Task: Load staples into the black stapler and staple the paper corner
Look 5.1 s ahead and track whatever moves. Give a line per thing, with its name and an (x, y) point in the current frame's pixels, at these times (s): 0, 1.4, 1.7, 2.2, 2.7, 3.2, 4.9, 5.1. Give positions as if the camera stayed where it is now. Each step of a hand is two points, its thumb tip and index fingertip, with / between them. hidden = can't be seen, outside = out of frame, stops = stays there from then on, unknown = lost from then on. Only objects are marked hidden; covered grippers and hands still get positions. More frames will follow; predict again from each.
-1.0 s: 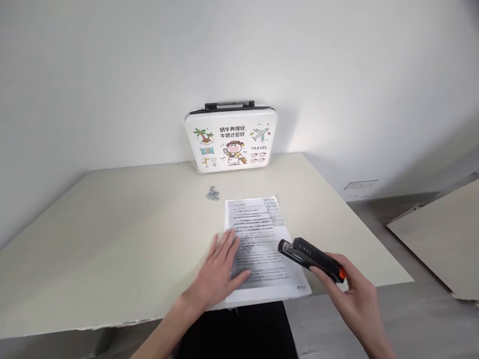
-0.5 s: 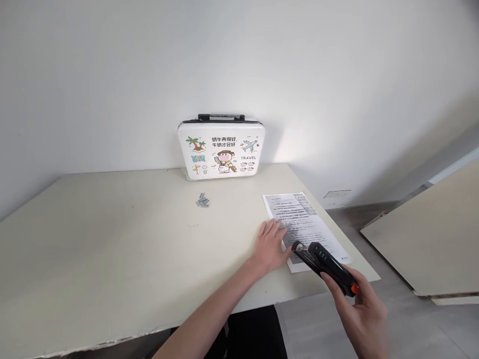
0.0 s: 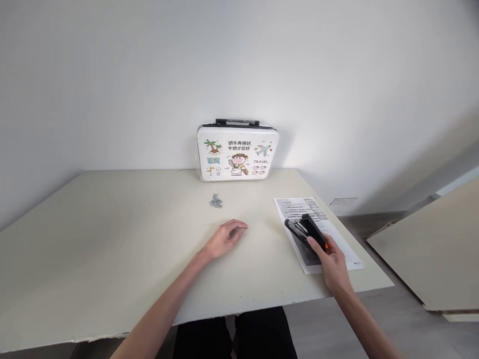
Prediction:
black stapler with orange button: (307, 233) (233, 219) (233, 220) (226, 223) (230, 221) (234, 214) (198, 207) (196, 209)
silver staple strip: hidden hidden hidden hidden hidden (205, 219) (195, 216) (195, 217)
left hand: (244, 230)/(248, 229) (200, 205)/(204, 208) (197, 205)/(202, 208) (201, 209)/(215, 212) (208, 210)/(216, 210) (205, 213)/(206, 210) (188, 212)/(188, 209) (187, 211)/(187, 210)
right hand: (310, 237)/(310, 233) (245, 210)/(239, 211) (238, 220)/(238, 217) (241, 225)/(230, 228) (240, 223)/(231, 227) (249, 218)/(239, 216) (203, 215)/(205, 212) (203, 218)/(201, 211)

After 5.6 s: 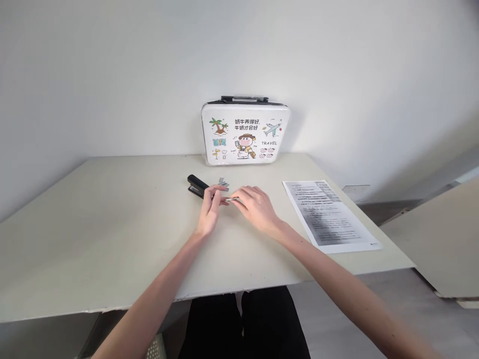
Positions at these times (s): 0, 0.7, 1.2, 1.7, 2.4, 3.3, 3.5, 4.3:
black stapler with orange button: (201, 188) (201, 183) (201, 181) (195, 185) (195, 185) (195, 185) (195, 185) (230, 193)
printed paper sheets: (324, 212) (324, 212) (323, 209) (314, 211) (287, 223) (198, 256) stops
silver staple strip: (231, 199) (347, 195) (345, 201) stops
left hand: (221, 193)/(222, 189) (223, 199)/(223, 188) (223, 197)/(222, 190) (237, 207)/(241, 205) (220, 204)/(219, 196) (193, 225)/(193, 214) (190, 204)/(184, 194) (232, 195)/(224, 185)
right hand: (234, 200)/(233, 203) (351, 198)/(351, 198) (344, 210)/(344, 203) (332, 214)/(330, 203) (307, 234)/(300, 217) (253, 262)/(243, 240) (279, 252)/(269, 240) (281, 236)/(272, 220)

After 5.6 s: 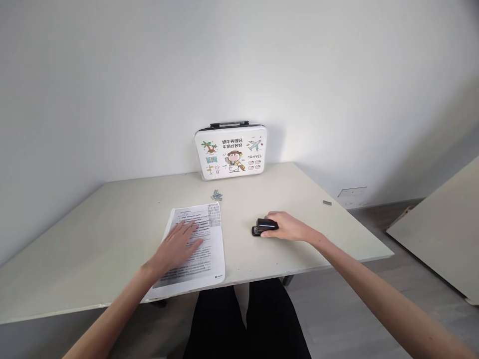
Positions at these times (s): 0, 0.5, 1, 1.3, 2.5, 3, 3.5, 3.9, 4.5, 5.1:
silver staple strip: hidden hidden hidden hidden (226, 194) (240, 213) (242, 220) (246, 228) stops
left hand: (201, 239)/(199, 226) (240, 235)/(244, 231) (261, 232)/(257, 231) (249, 233)/(247, 232) (229, 192)/(229, 193) (240, 211)/(243, 215) (245, 220)/(245, 217) (249, 231)/(249, 228) (248, 232)/(247, 229) (248, 235)/(248, 229)
right hand: (262, 235)/(273, 231) (284, 213)/(275, 220) (285, 212)/(276, 219) (275, 227)/(273, 222) stops

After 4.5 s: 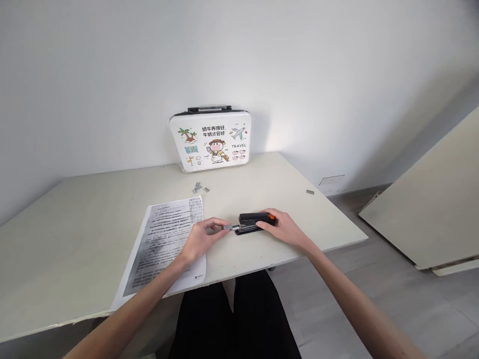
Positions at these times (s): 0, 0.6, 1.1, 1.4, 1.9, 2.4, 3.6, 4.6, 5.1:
black stapler with orange button: (256, 221) (256, 222) (257, 223) (259, 224) (259, 224) (259, 225) (260, 226) (247, 229) (247, 229)
printed paper sheets: (166, 246) (166, 246) (166, 246) (166, 246) (166, 246) (166, 246) (201, 262) (208, 262) (208, 261)
silver staple strip: (227, 227) (228, 229) (231, 234) (235, 233) hidden hidden hidden hidden hidden
left hand: (231, 230)/(230, 226) (230, 233)/(231, 226) (229, 241)/(228, 236) (236, 240)/(236, 233) (247, 235)/(245, 223) (228, 240)/(227, 225) (241, 315)/(243, 265) (252, 250)/(246, 215) (252, 248)/(246, 215)
right hand: (258, 222)/(258, 218) (258, 222)/(258, 218) (260, 223)/(260, 217) (260, 225)/(262, 219) (261, 224)/(262, 219) (260, 226)/(262, 220) (261, 228)/(263, 221) (234, 213)/(236, 222) (234, 216)/(233, 222)

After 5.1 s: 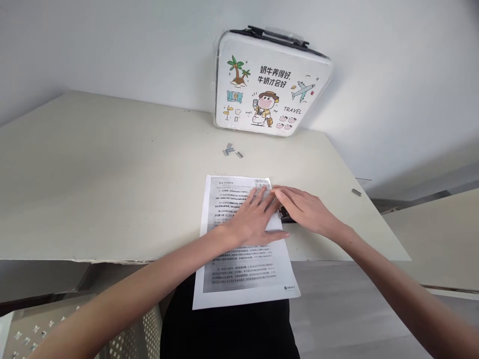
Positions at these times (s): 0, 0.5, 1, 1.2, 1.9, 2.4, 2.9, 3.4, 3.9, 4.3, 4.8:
black stapler with orange button: (290, 212) (290, 210) (289, 211) (290, 210) hidden hidden (299, 211) (320, 214) (335, 209) (351, 203) (351, 204)
printed paper sheets: (243, 236) (243, 236) (242, 237) (242, 237) (241, 236) (243, 238) (233, 237) (240, 240) (272, 224) (305, 196) (320, 186)
right hand: (279, 193)/(268, 199) (283, 189)/(270, 191) (282, 189)/(269, 193) (281, 189)/(268, 194) (276, 195)/(266, 191) (277, 192)/(267, 185) (305, 220)/(305, 208) (323, 223)/(322, 213) (340, 217)/(332, 213) (361, 212)/(346, 205) (356, 209)/(350, 208)

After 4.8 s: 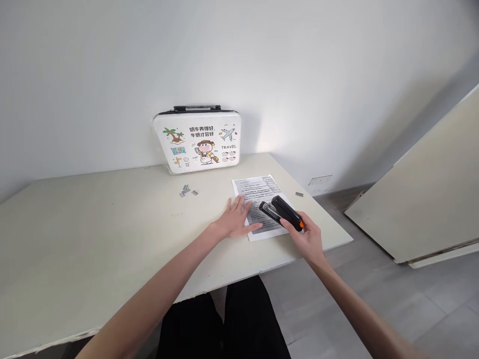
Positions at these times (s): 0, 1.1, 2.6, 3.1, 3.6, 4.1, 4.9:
black stapler with orange button: (283, 214) (225, 213) (196, 215) (190, 217) (187, 219) (189, 213) (196, 211)
left hand: (263, 225)/(252, 201) (177, 207)/(179, 207) (152, 203)/(158, 204) (158, 206)/(172, 208) (167, 210)/(176, 209) (163, 209)/(172, 206) (179, 218)/(187, 208)
right hand: (284, 219)/(286, 218) (225, 219)/(230, 213) (202, 209)/(202, 210) (201, 219)/(193, 217) (198, 220)/(186, 225) (205, 214)/(189, 218) (210, 212)/(197, 211)

